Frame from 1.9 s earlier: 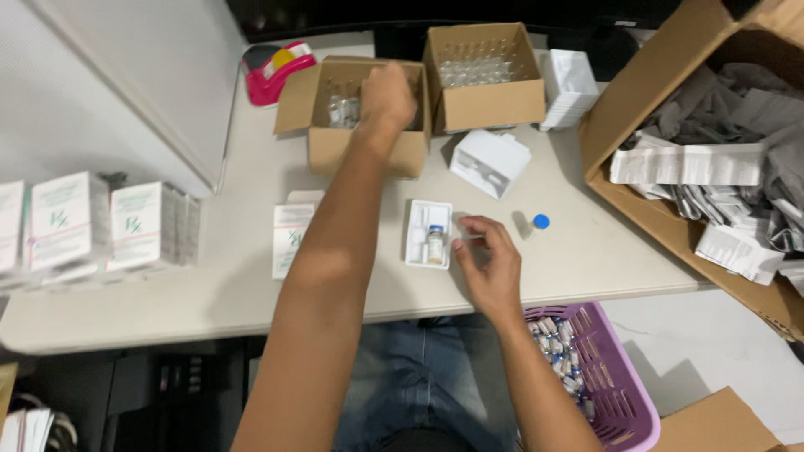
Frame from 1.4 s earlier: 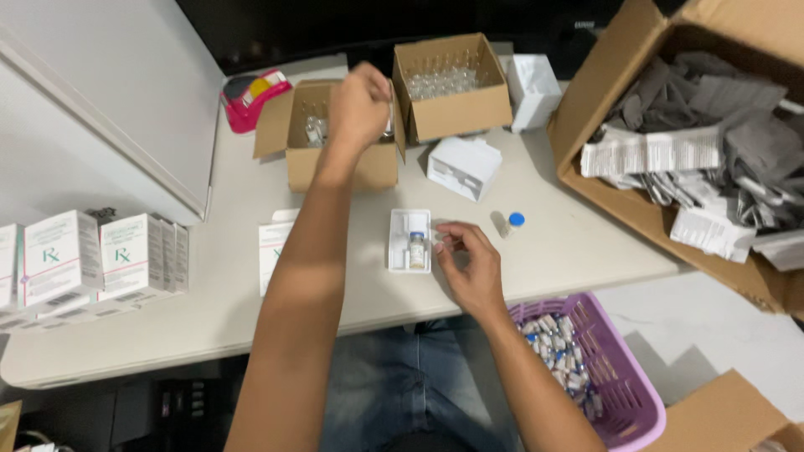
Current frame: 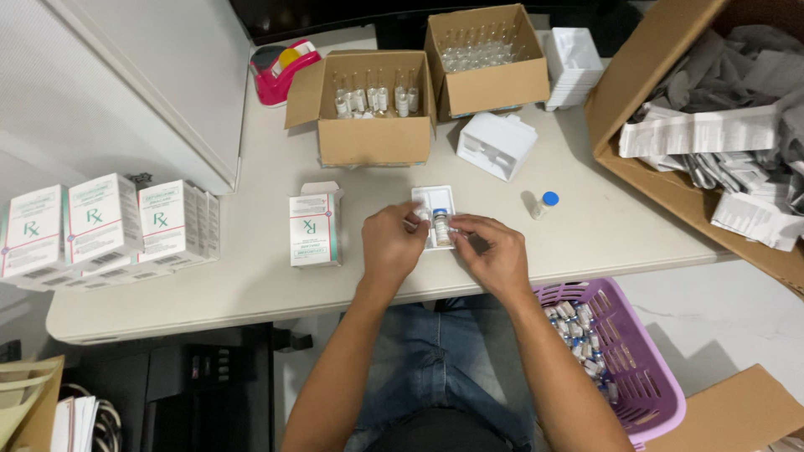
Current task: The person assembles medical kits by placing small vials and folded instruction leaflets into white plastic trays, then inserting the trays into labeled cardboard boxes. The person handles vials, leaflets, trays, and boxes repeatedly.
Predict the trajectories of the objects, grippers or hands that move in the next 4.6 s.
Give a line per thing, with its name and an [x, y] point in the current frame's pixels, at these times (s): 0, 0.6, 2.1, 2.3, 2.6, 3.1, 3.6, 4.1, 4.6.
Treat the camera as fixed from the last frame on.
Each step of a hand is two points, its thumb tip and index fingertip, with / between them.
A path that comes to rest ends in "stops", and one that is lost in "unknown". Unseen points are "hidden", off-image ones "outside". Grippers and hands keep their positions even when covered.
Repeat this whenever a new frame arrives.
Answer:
white Rx medicine carton: [313, 229] [313, 229] [360, 246] [365, 248] [369, 251] [377, 247] [367, 234] [356, 236] [359, 238]
white plastic tray with blue-capped vial: [435, 217] [433, 219] [433, 225] [431, 234] [433, 239] [437, 237] [438, 221] stops
small labeled glass ampoule: [421, 220] [423, 231] [422, 224] [419, 231] [419, 236] [425, 229] [428, 212] stops
folded white instruction leaflet: [756, 220] [756, 220] [756, 220] [756, 220] [756, 220] [756, 220] [756, 220] [752, 202] [756, 211]
left hand: [426, 224]/[422, 207] [438, 260]/[423, 217] [352, 279]/[358, 213] [361, 281]/[349, 212] [378, 281]/[364, 229] [385, 277]/[373, 225] [380, 256]/[341, 210] [357, 251]/[324, 212] [359, 251]/[327, 215]
right hand: [454, 235]/[452, 221] [456, 235]/[453, 221] [438, 260]/[442, 210] [439, 258]/[441, 204] [438, 262]/[447, 200] [462, 244]/[454, 232] [489, 221]/[482, 197] [705, 207]/[731, 196] [663, 220]/[700, 205]

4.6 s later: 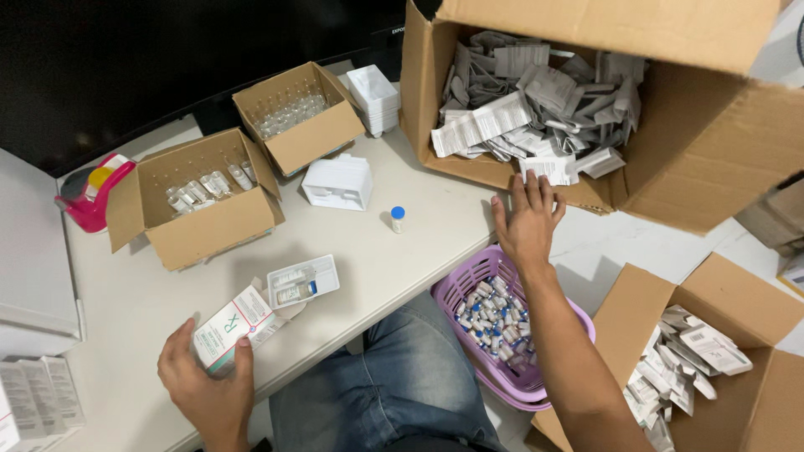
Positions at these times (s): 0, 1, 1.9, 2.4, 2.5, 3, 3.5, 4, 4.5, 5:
folded white instruction leaflet: [548, 171] [497, 183] [358, 318] [360, 319] [359, 318] [383, 313] [368, 343] [370, 333] [364, 369] [375, 344]
left hand: [243, 342]/[191, 321] [243, 348]/[201, 344] [364, 335]/[358, 335] [369, 331]/[356, 326] [368, 333]/[358, 326] [378, 356]/[364, 334] [385, 350]/[361, 346] [364, 348]/[379, 321] [362, 344]/[362, 313] [363, 355]/[393, 327]
right hand: [499, 200]/[518, 178] [514, 209]/[518, 189] [402, 299]/[399, 300] [391, 326]/[392, 319] [384, 331]/[385, 317] [399, 317]/[393, 306] [390, 356]/[387, 325] [402, 342]/[399, 329] [389, 382]/[384, 358] [396, 336]/[401, 304]

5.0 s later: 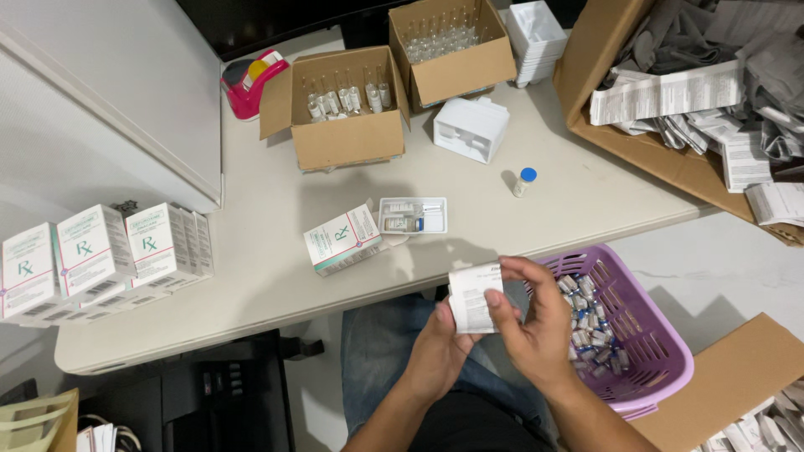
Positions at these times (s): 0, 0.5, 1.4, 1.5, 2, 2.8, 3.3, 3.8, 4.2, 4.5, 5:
folded white instruction leaflet: [476, 298] [488, 299] [470, 304] [468, 303] [474, 285] [471, 294] [463, 292] [459, 301] [476, 309] [464, 318] [444, 319]
left hand: [453, 304]/[489, 287] [477, 312]/[477, 303] [471, 304]/[471, 289] [469, 303]/[468, 285] [458, 299]/[440, 274] [467, 304]/[470, 278] [444, 294]/[458, 270] [447, 292]/[452, 276] [449, 295]/[452, 274] [453, 300]/[462, 279] [424, 279]/[445, 258]
right hand: [492, 297]/[508, 267] [505, 273]/[497, 272] [505, 278]/[511, 262] [506, 276]/[512, 261] [485, 285]/[491, 273] [491, 288]/[502, 274] [468, 306]/[476, 294] [494, 289]/[498, 279] [482, 305]/[491, 292] [468, 330]/[483, 319] [460, 339]/[461, 330]

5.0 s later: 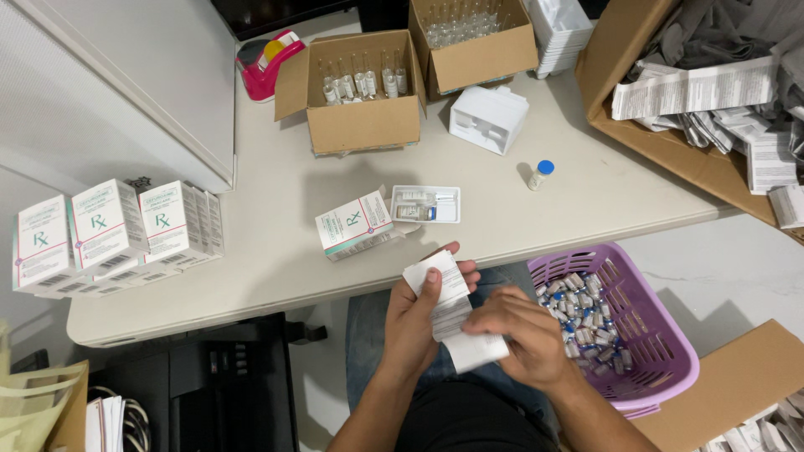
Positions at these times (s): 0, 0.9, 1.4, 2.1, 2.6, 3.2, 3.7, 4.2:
folded white instruction leaflet: [452, 311] [461, 299] [442, 295] [480, 302] [478, 306] [457, 287] [459, 296] [438, 203]
left hand: [434, 270]/[456, 249] [475, 289]/[492, 273] [434, 275]/[461, 268] [463, 301]/[459, 291] [454, 301]/[454, 291] [437, 286]/[434, 269] [451, 297]/[437, 273] [416, 201]/[410, 185]
right hand: [468, 332]/[470, 324] [472, 304]/[492, 258] [463, 311]/[462, 307] [486, 305]/[481, 284] [491, 296]/[483, 288] [468, 299]/[466, 294] [471, 283]/[469, 267] [455, 204]/[458, 170]

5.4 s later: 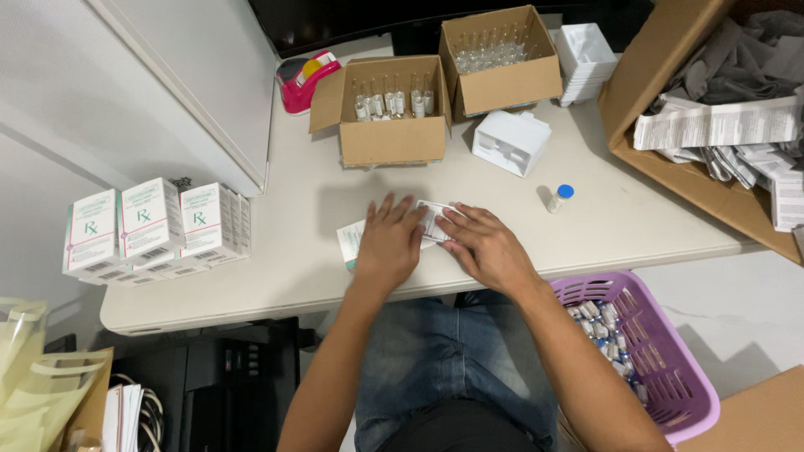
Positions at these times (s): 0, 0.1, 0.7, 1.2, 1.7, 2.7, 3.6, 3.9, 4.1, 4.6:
white Rx medicine carton: [359, 241] [355, 248] [390, 231] [406, 227] [412, 219] [423, 208] [429, 206] [429, 205] [426, 206] [423, 207]
folded white instruction leaflet: [435, 220] [430, 222] [425, 230] [435, 227] [439, 227] [437, 237] [433, 234] hidden hidden hidden
left hand: [421, 229]/[422, 206] [421, 237]/[410, 205] [414, 258]/[400, 213] [428, 256]/[414, 217] [429, 255]/[421, 216] [427, 255]/[419, 223] [410, 246]/[416, 226] [418, 246]/[417, 228] [417, 242]/[409, 214] [420, 243]/[410, 218]

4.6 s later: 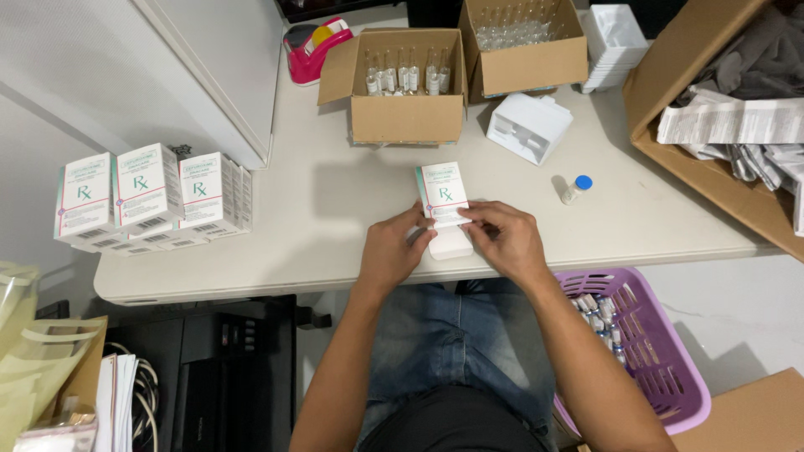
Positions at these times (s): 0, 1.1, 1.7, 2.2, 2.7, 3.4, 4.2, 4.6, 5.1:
left hand: [434, 232]/[427, 206] [441, 235]/[433, 205] [446, 238]/[436, 210] [443, 241]/[436, 211] [442, 239]/[436, 211] [444, 241]/[435, 213] [447, 243]/[430, 200] [444, 246]/[416, 185] [429, 241]/[410, 201]
right hand: [465, 227]/[461, 211] [465, 233]/[468, 221] [460, 223]/[473, 207] [460, 226]/[472, 211] [460, 225]/[473, 213] [464, 233]/[464, 211] [457, 236]/[461, 205] [457, 229]/[467, 204] [443, 239]/[458, 189]

